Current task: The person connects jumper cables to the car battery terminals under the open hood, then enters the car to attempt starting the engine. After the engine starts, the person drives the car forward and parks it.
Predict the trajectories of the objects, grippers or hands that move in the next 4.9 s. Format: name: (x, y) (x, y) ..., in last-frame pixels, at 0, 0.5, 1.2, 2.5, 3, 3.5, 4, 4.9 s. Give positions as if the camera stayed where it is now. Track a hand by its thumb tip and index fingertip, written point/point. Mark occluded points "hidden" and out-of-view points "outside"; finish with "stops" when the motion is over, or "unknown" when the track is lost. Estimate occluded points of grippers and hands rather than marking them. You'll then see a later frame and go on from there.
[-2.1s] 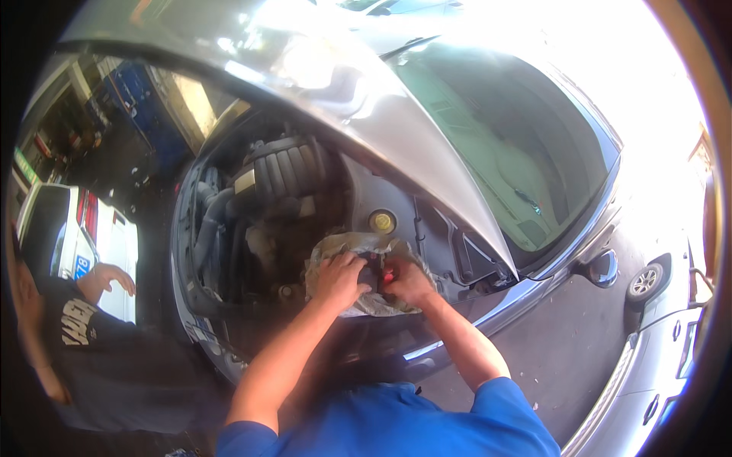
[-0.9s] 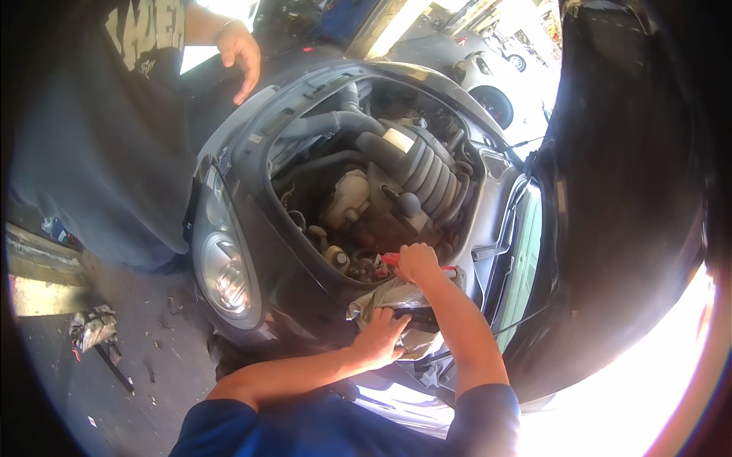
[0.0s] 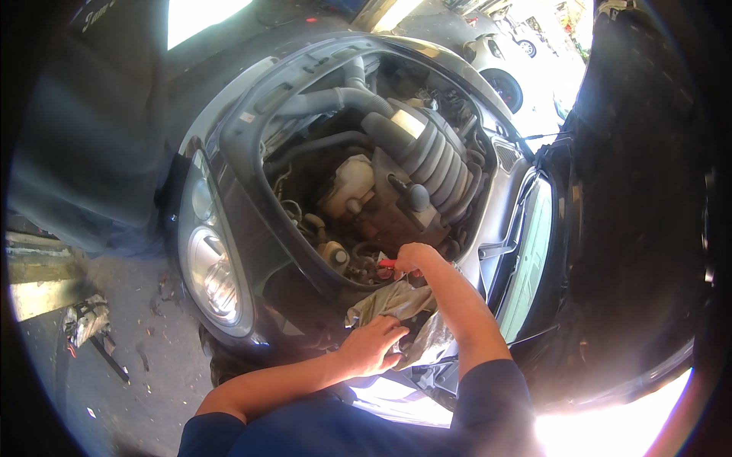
black jumper cable clamp: hidden hidden hidden (380, 322) (395, 319) (342, 267) (368, 293) (387, 282)
booster battery in a grey plastic bag: (403, 320) (416, 310) (411, 313) (414, 307) (416, 308) (409, 310) (414, 314) (406, 314)
left hand: (396, 357)/(406, 332) (368, 351)/(369, 330) (347, 345)/(349, 341) (368, 332)/(379, 306) (392, 334)/(398, 305) (340, 253)/(359, 256) (365, 283)/(380, 287) (408, 340)/(409, 308)
right hand: (398, 279)/(407, 273) (398, 318)/(401, 314) (385, 350)/(390, 349) (393, 349)/(403, 306) (392, 351)/(403, 307) (389, 351)/(406, 307) (361, 309)/(380, 275) (383, 279)/(387, 279)

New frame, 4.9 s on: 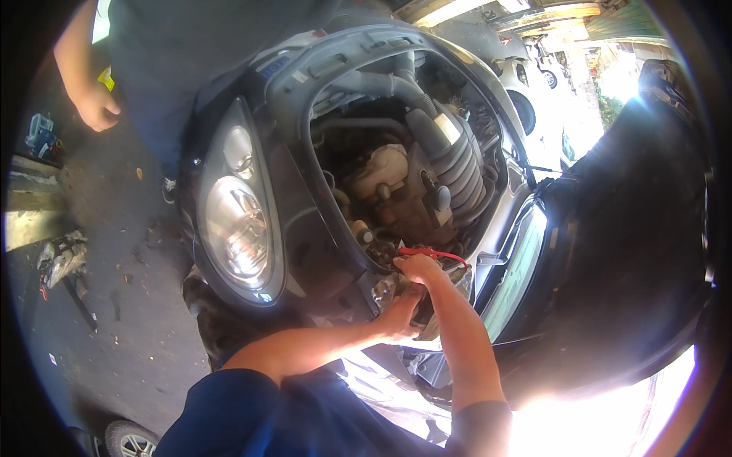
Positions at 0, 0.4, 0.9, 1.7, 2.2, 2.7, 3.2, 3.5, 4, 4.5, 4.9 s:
left hand: (416, 326)/(421, 297) (420, 337)/(423, 308) (419, 330)/(418, 303) (414, 324)/(414, 300) (401, 314)/(401, 300) (360, 315)/(360, 303) (337, 399)/(341, 393) (339, 433)/(341, 428) outside outside (422, 433)/(424, 424)
right hand: (398, 266)/(398, 266) (399, 258)/(411, 267) (393, 265)/(400, 267) (392, 270)/(405, 273) (392, 276)/(403, 267) (444, 332)/(461, 316) (340, 430)/(344, 422) (324, 440)/(326, 433) outside (311, 445)/(304, 443) outside

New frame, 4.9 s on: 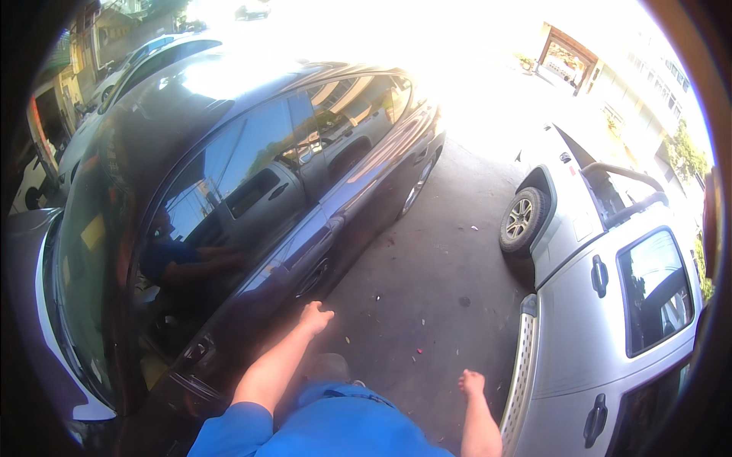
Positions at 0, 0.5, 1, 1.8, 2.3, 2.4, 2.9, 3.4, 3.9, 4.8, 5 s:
dark car door with tan interior panel: (234, 297) (243, 274) (243, 308) (333, 445) (249, 426) stops
car key with pink charm: hidden hidden hidden hidden hidden hidden hidden hidden (150, 322) (178, 322) (160, 320)
left hand: (332, 314)/(318, 304) (323, 293)/(322, 300) (344, 327)/(334, 329) (478, 453)/outside outside outside (398, 396)/(397, 409) (269, 384)/(269, 386) (176, 311)/(169, 322) (170, 312)/(174, 319) (154, 315)/(160, 320)
right hand: (462, 371)/(459, 374) (457, 339)/(457, 344) (454, 243)/(459, 244) (373, 307)/(371, 306) (257, 319)/(258, 317) (219, 320)/(219, 319) (132, 328)/(120, 319) (115, 329)/(99, 323) (149, 310)/(139, 323) (208, 278)/(196, 291) (210, 274)/(202, 288)

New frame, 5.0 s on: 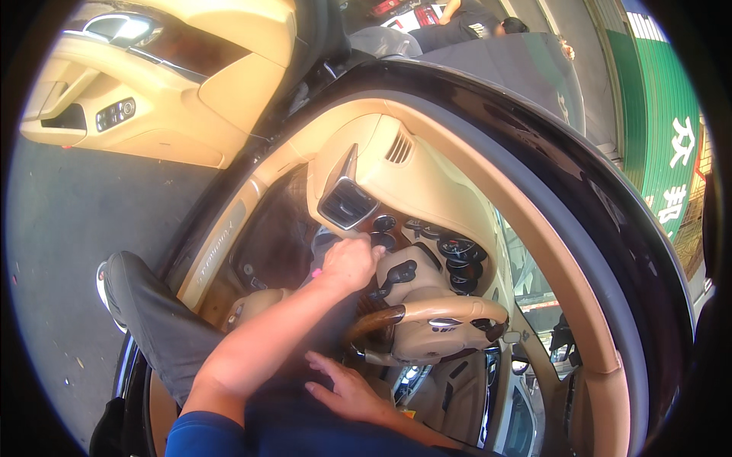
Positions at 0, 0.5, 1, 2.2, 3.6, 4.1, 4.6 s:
car key with pink charm: (368, 246) (383, 241) (383, 242) (386, 240) (361, 231) stops
left hand: (381, 251)/(364, 251) (385, 255)/(375, 246) (374, 254)/(373, 245) (366, 256)/(371, 242) (125, 318)/(114, 309) (110, 309)/(107, 306) (84, 386)/(91, 385)
right hand: (307, 388)/(309, 353) (302, 391)/(302, 358) (298, 392)/(294, 362) (293, 386)/(288, 360) (190, 385)/(178, 353) (79, 318)/(76, 297) unknown

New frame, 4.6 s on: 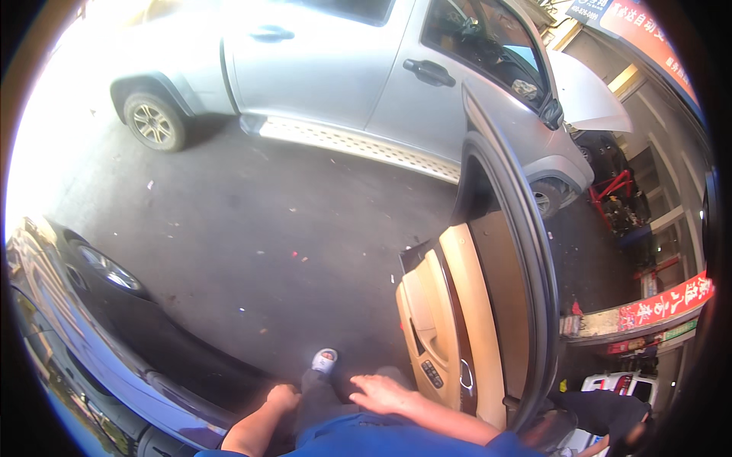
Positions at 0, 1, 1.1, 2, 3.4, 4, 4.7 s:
dark car door with tan interior panel: (475, 320) (483, 333) (479, 327) (460, 344) (321, 443) (368, 445) (368, 445)
left hand: (300, 395)/(296, 393) (454, 138)/(470, 122) (458, 139)/(472, 130) (470, 155)/(481, 140) (198, 360)/(218, 392) (418, 248)/(431, 256) (533, 290)/(535, 290)
right hand: (352, 396)/(354, 379) (355, 282)/(356, 292) (356, 294)/(357, 305) (224, 291)/(224, 299) (224, 305)/(226, 309) (372, 289)/(368, 301) (519, 319)/(513, 329)

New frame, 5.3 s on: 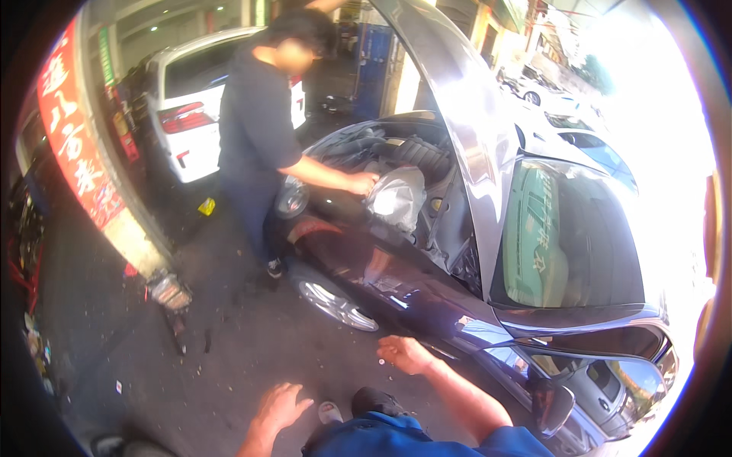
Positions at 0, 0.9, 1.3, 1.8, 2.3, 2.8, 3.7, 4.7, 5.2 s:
red jumper cable clamp: hidden (391, 177) (391, 177) (391, 177) (389, 194) (395, 146) (407, 151) (421, 181) (430, 188)
booster battery in a grey plastic bag: (397, 199) (397, 199) (399, 195) (395, 200) (393, 203) (396, 197) (393, 200) (396, 196) (391, 184)
left hand: (311, 401)/(299, 388) (347, 223)/(345, 221) (405, 196)/(401, 182) (413, 205)/(418, 203) (415, 204)/(417, 200) (417, 201)/(418, 200) (432, 201)/(432, 199) (383, 163)/(386, 159) (400, 183)/(410, 169)
right hand: (380, 355)/(382, 344) (386, 181)/(392, 185) (408, 186)/(418, 191) (396, 173)/(402, 172) (386, 196)/(405, 201) (394, 153)/(404, 154) (400, 157)/(409, 157) (414, 184)/(419, 190) (420, 192)/(423, 191)

